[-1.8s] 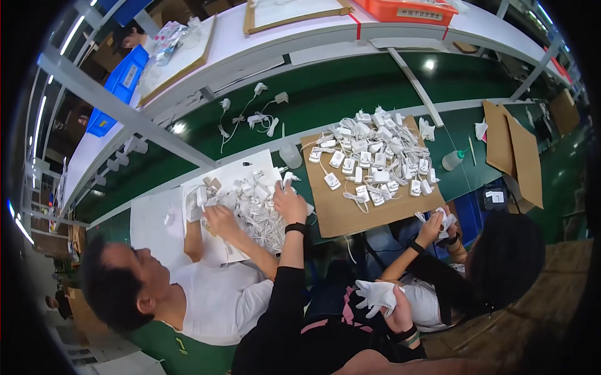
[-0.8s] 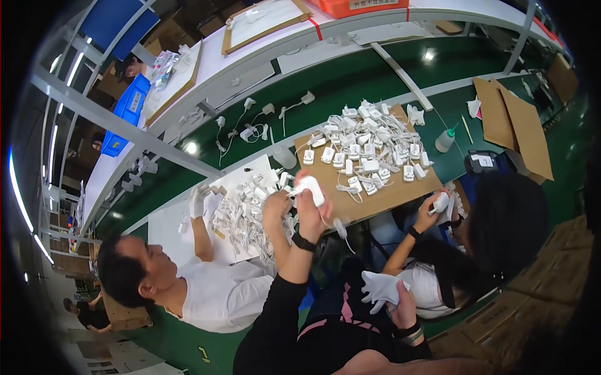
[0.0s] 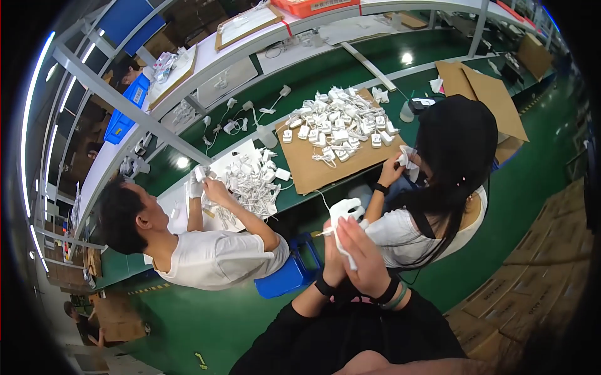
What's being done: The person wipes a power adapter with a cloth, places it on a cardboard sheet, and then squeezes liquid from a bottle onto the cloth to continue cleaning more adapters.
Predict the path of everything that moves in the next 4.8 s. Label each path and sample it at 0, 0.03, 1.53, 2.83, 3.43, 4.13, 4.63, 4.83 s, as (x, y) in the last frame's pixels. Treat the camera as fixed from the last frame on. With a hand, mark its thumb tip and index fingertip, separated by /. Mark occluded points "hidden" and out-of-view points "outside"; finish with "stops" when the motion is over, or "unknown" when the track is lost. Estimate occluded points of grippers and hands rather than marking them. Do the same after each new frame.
white glove used as cloth: (345, 217) (346, 217) (348, 240) (368, 243) (363, 242) (339, 231) (340, 250) (357, 258)
white power adapter: (332, 230) (332, 228) hidden (324, 248) (319, 233) (324, 228) (317, 222) (307, 230)
left hand: (348, 236)/(350, 218) (344, 235)/(348, 219) (364, 259)/(358, 231) (346, 247)/(333, 234) (336, 244)/(326, 214) (326, 234)/(326, 219) (304, 219)/(317, 208) (292, 222)/(313, 214)
right hand: (349, 246)/(346, 219) (349, 247)/(345, 221) (355, 269)/(342, 253) (372, 256)/(366, 235) (375, 239)/(355, 233) (338, 251)/(340, 223) (344, 267)/(335, 249) (368, 250)/(354, 237)

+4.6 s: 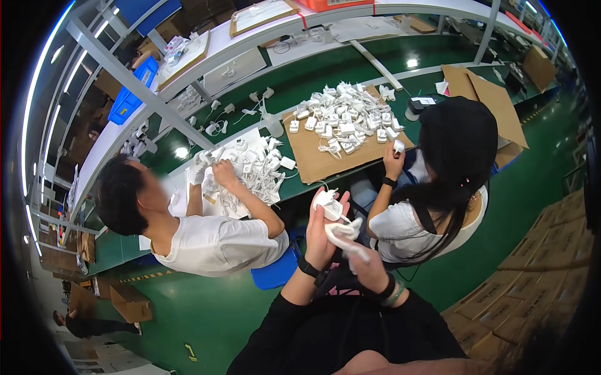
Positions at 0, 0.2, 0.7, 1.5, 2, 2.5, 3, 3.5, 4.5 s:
white glove used as cloth: (347, 236) (364, 244) (348, 241) (375, 223) (347, 216) (372, 220) (363, 205) (347, 202) (356, 205)
white power adapter: (329, 205) (318, 212) (334, 219) (323, 208) (337, 213) (349, 229) hidden hidden (344, 213)
left hand: (313, 204)/(326, 194) (301, 207)/(322, 200) (331, 229)/(332, 205) (315, 202)/(322, 192) (327, 216)/(335, 205) (334, 219)/(350, 211) (333, 215)/(354, 203) (321, 215)/(346, 203) (347, 221)/(328, 190)
right hand: (352, 253)/(343, 235) (376, 237)/(361, 224) (358, 237)/(351, 222) (389, 220)/(377, 205) (343, 243)/(335, 221) (371, 213)/(361, 199) (356, 233)/(350, 211) (345, 227)/(337, 204) (362, 204)/(350, 192)

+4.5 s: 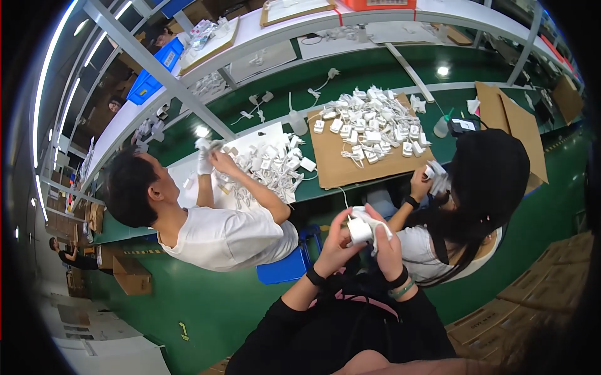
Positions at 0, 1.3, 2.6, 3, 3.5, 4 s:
white glove used as cloth: (373, 225) (379, 204) (387, 193) (386, 195) (380, 209) (387, 207)
clear squeeze bottle: (298, 123) (294, 121) (339, 232) (342, 233) (320, 151) (331, 149)
left hand: (360, 239)/(346, 205) (305, 130)/(288, 120) (343, 246)/(339, 218) (347, 245)/(340, 217) (331, 162)/(316, 148) (316, 147)/(313, 134)
right hand: (379, 226)/(368, 211) (394, 201)/(383, 198) (392, 195)/(390, 181) (394, 197)/(391, 184) (392, 210)/(388, 197) (397, 206)/(393, 197)

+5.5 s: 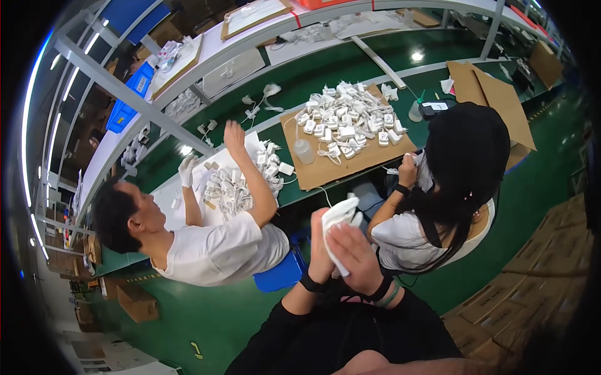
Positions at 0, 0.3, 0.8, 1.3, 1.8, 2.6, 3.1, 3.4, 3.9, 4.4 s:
white glove used as cloth: (340, 221) (347, 237) (357, 243) (379, 258) (360, 259) (377, 269) (376, 273) (367, 277) (352, 261) (355, 261)
white power adapter: hidden hidden hidden (335, 259) (338, 263) (341, 268) (341, 263) (342, 269) hidden hidden
left hand: (329, 220)/(337, 207) (331, 236)/(343, 224) (329, 252)/(344, 246) (326, 259)/(338, 243) (334, 263)/(352, 251) (332, 267)/(332, 242) (338, 264)/(323, 234) (337, 267)/(322, 240) (330, 263)/(345, 253) (326, 262)/(345, 251)
right hand: (340, 254)/(332, 234) (340, 265)/(334, 243) (348, 273)/(344, 249) (393, 264)/(381, 242) (351, 289)/(344, 267) (389, 270)/(373, 250) (398, 270)/(380, 251) (377, 287)/(368, 264) (345, 288)/(342, 268) (348, 284)/(347, 263)

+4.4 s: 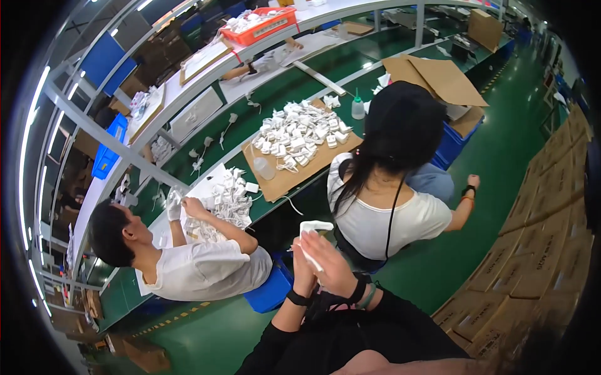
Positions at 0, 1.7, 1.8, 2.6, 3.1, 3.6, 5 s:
white glove used as cloth: (313, 234) (318, 236) (315, 235) (325, 236) (356, 228) (343, 220) (353, 193)
white power adapter: hidden hidden hidden hidden (309, 221) (339, 216) (340, 217)
left hand: (291, 245)/(309, 235) (331, 249)/(328, 237) (328, 246)/(323, 233) (342, 245)/(334, 222) (318, 225)/(310, 207) (337, 221)/(329, 205) (348, 223)/(332, 206)
right hand: (312, 257)/(306, 238) (321, 260)/(311, 242) (321, 265)/(310, 248) (339, 249)/(324, 245) (373, 220)/(358, 213) (336, 242)/(336, 216) (364, 203)/(363, 189)

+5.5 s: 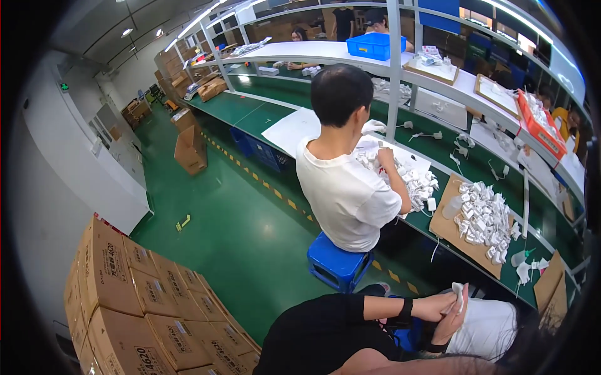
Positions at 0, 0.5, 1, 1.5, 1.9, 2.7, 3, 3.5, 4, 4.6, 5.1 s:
white glove used as cloth: (456, 298) (466, 313) (449, 321) (453, 299) (455, 330) (452, 290) (444, 279) (453, 286) (450, 293) (481, 288) (461, 263)
white power adapter: (454, 296) (453, 293) (462, 282) (467, 284) (470, 268) (464, 266) (428, 199) (439, 184) stops
left hand: (451, 316)/(464, 296) (449, 284)/(458, 283) (450, 271)/(460, 271) (453, 267)/(465, 273) (459, 255)/(471, 265) (458, 274)/(462, 257) (427, 204)/(425, 186) (432, 192)/(433, 180) (469, 232)/(472, 227) (467, 228)/(477, 231) (446, 264)/(451, 262)
right hand: (459, 302)/(463, 289) (470, 320)/(473, 303) (466, 327)/(456, 311) (437, 312)/(440, 302) (469, 334)/(461, 322) (456, 293)/(453, 283) (454, 286)/(448, 277) (464, 291)/(459, 285) (459, 301)/(455, 295) (485, 298)/(487, 288) (446, 277)/(455, 262)

